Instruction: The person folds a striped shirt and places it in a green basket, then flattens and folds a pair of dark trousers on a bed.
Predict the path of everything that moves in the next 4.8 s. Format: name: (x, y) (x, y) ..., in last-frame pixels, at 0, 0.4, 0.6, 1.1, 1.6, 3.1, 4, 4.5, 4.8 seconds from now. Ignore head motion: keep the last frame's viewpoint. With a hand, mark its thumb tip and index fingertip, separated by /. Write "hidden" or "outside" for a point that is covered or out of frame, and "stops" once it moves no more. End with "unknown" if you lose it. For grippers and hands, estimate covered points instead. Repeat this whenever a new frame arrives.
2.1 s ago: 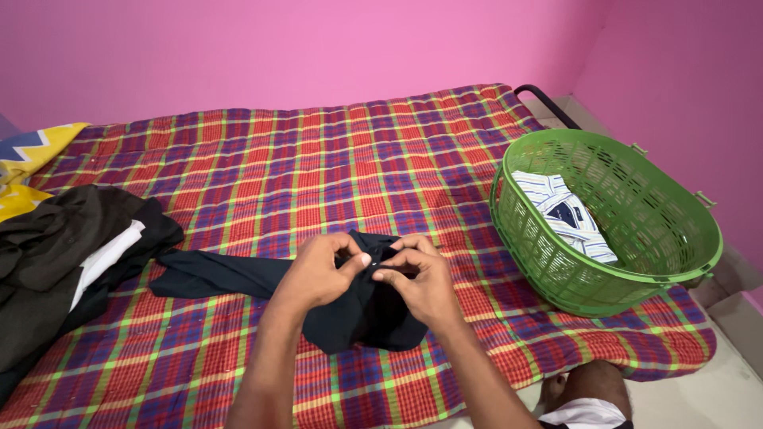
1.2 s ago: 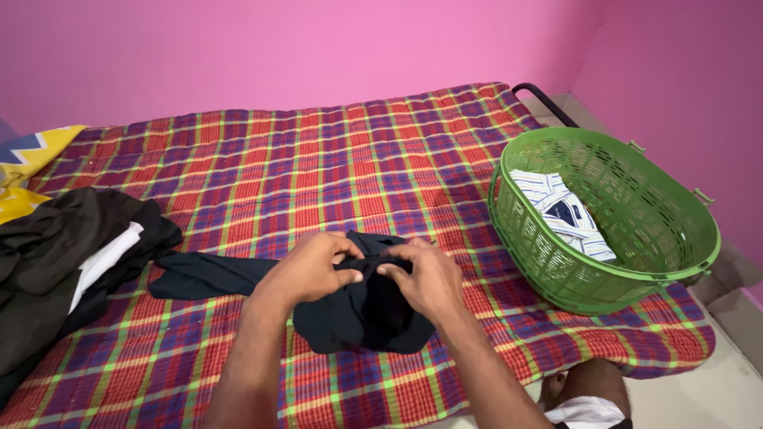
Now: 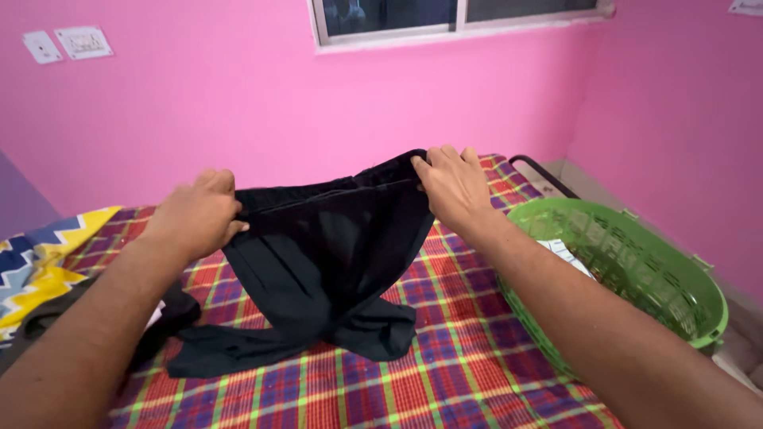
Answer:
dark trousers: (324, 280) (321, 249) (324, 225) (322, 137) (311, 120) (286, 82) (304, 133) (350, 173) (367, 209)
left hand: (247, 232)/(238, 221) (222, 177)/(194, 177) (212, 130)/(205, 126) outside outside outside outside (231, 136)/(196, 127) (327, 152)/(318, 148)
right hand: (422, 184)/(417, 163) (430, 132)/(450, 128) (446, 94)/(463, 90) outside outside outside outside outside (351, 6)/outside

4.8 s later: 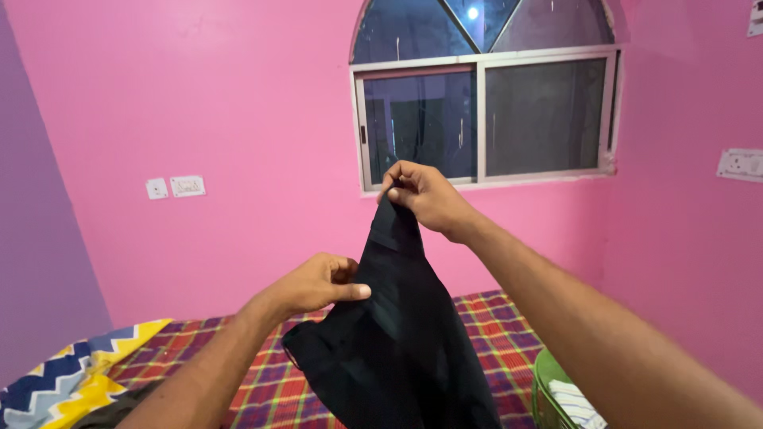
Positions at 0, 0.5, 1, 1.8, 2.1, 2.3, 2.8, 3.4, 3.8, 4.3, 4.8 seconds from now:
dark trousers: (396, 346) (357, 362) (371, 384) (388, 376) (383, 381) (379, 359) (372, 370) (377, 359) (389, 345) (364, 268) (350, 202)
left hand: (365, 295)/(357, 289) (359, 259)/(355, 265) (341, 255)/(362, 282) (385, 291)/(362, 297) (366, 311)/(351, 307) (284, 308)/(285, 298) (270, 296)/(274, 287) (281, 280)/(284, 295) (287, 296)/(266, 275) (252, 178)/(215, 162) (215, 79)/(185, 46)
right hand: (389, 195)/(387, 193) (388, 236)/(391, 214) (373, 281)/(367, 288) (387, 272)/(379, 302) (387, 299)/(384, 308) (435, 283)/(432, 276) (460, 279)/(435, 267) (441, 275)/(446, 262) (443, 254)/(446, 247) (441, 150)/(438, 135) (455, 61)/(453, 49)

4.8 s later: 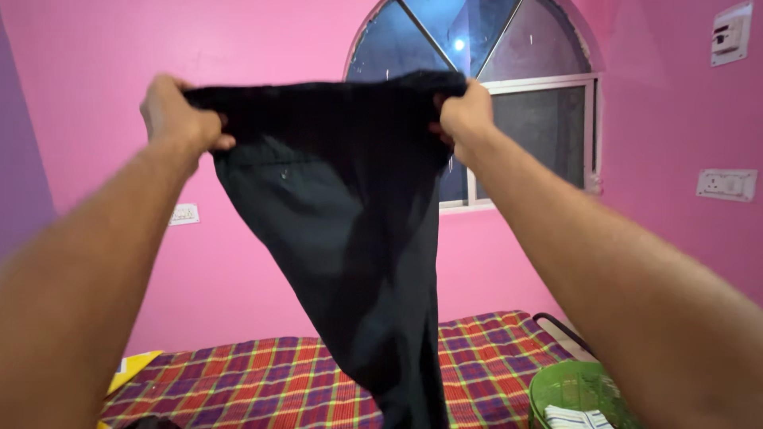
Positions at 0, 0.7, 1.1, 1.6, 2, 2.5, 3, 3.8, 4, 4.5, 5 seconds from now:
dark trousers: (346, 232) (344, 238) (325, 218) (314, 221) (315, 248) (321, 262) (330, 278) (342, 254) (343, 252) (340, 243) (343, 288)
left hand: (216, 119)/(188, 89) (173, 99)/(177, 103) (169, 92)/(143, 59) (165, 63)/(141, 67) (152, 58)/(148, 69) (193, 81)/(163, 89) (217, 143)/(202, 160) (208, 148)/(193, 147) (204, 143)/(195, 155) (172, 141)/(162, 144) (210, 187)/(193, 191)
right hand: (445, 97)/(442, 86) (437, 107)/(434, 83) (431, 86)/(425, 67) (434, 90)/(435, 72) (430, 83)/(437, 64) (451, 110)/(463, 101) (444, 151)/(461, 146) (443, 147)/(449, 135) (439, 140)/(451, 135) (434, 141)/(462, 115) (428, 187)/(449, 178)

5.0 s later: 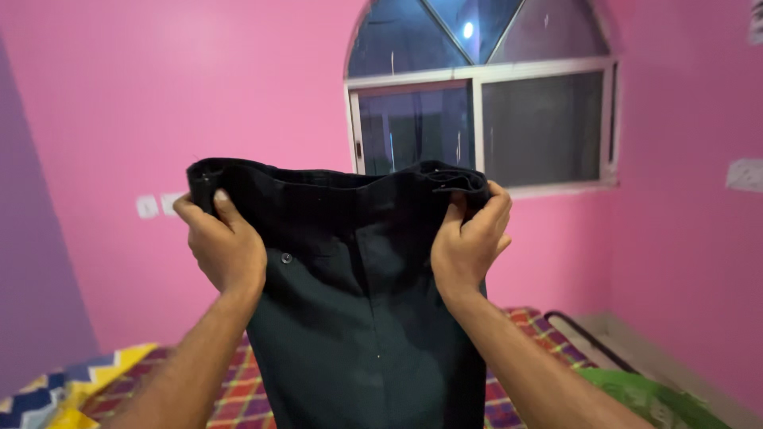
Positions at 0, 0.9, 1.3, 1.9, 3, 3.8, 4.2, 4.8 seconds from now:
dark trousers: (364, 304) outside outside outside outside outside outside outside
left hand: (220, 193)/(201, 198) outside outside outside outside outside outside outside
right hand: (456, 194)/(479, 184) outside outside outside outside outside outside outside

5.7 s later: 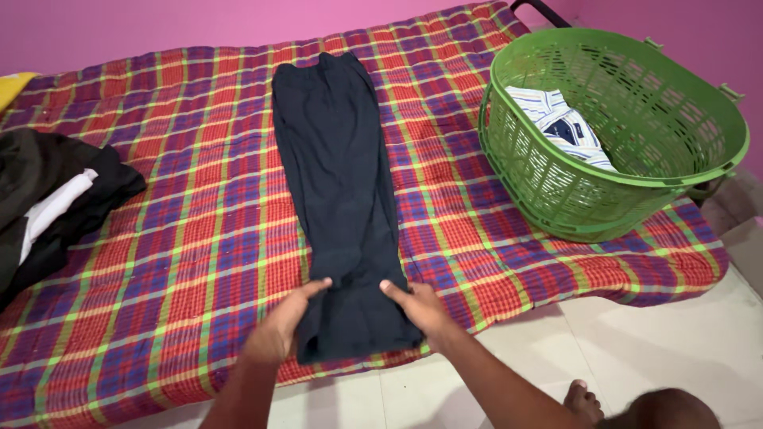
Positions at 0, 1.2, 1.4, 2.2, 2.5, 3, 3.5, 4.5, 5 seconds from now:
dark trousers: (341, 203) (346, 200) (348, 205) (349, 207) (347, 208) (349, 216) (352, 223) (359, 216) (357, 218)
left hand: (330, 281)/(341, 305) (328, 287)/(318, 308) (356, 316)/(356, 326) (346, 316)/(331, 317) (342, 316)/(344, 328) (308, 317)/(315, 328) (348, 345)/(335, 348) (332, 322)/(329, 336) (320, 319)/(324, 326)
right hand: (383, 285)/(383, 292) (400, 301)/(391, 300) (399, 299)/(394, 314) (408, 309)/(418, 298) (389, 306)/(391, 300) (405, 313)/(409, 312) (431, 330)/(448, 326) (432, 320)/(447, 320) (429, 310)/(440, 311)

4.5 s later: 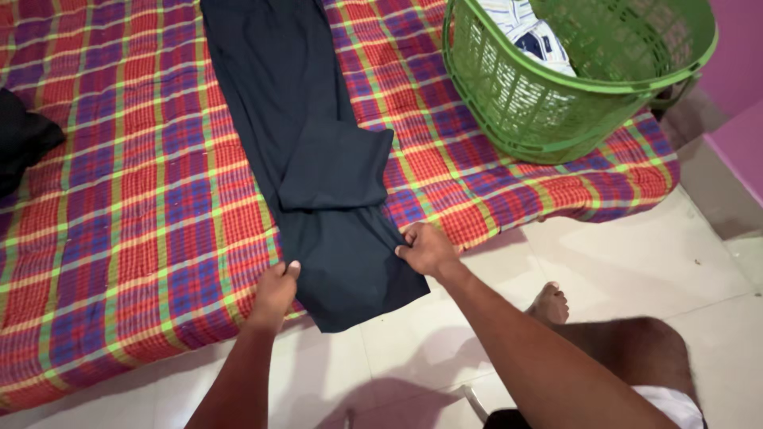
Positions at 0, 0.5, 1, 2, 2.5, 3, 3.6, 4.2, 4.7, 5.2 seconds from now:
dark trousers: (312, 149) (310, 151) (304, 149) (306, 153) (304, 153) (309, 151) (302, 158) (299, 138) stops
left hand: (296, 264)/(296, 278) (283, 261)/(289, 269) (287, 266)/(290, 279) (267, 228)/(262, 236) (307, 240)/(304, 230) (292, 232)/(296, 231) (300, 252)/(295, 243) (282, 205)/(271, 190) (274, 193)/(263, 197) (264, 192)/(257, 198)
right hand: (399, 252)/(413, 249) (395, 242)/(406, 242) (396, 238)/(405, 248) (382, 212)/(389, 206) (365, 177)/(378, 173) (366, 207)/(362, 207) (371, 236)/(353, 217) (324, 222)/(300, 199) (305, 200)/(304, 194) (367, 136)/(381, 129)

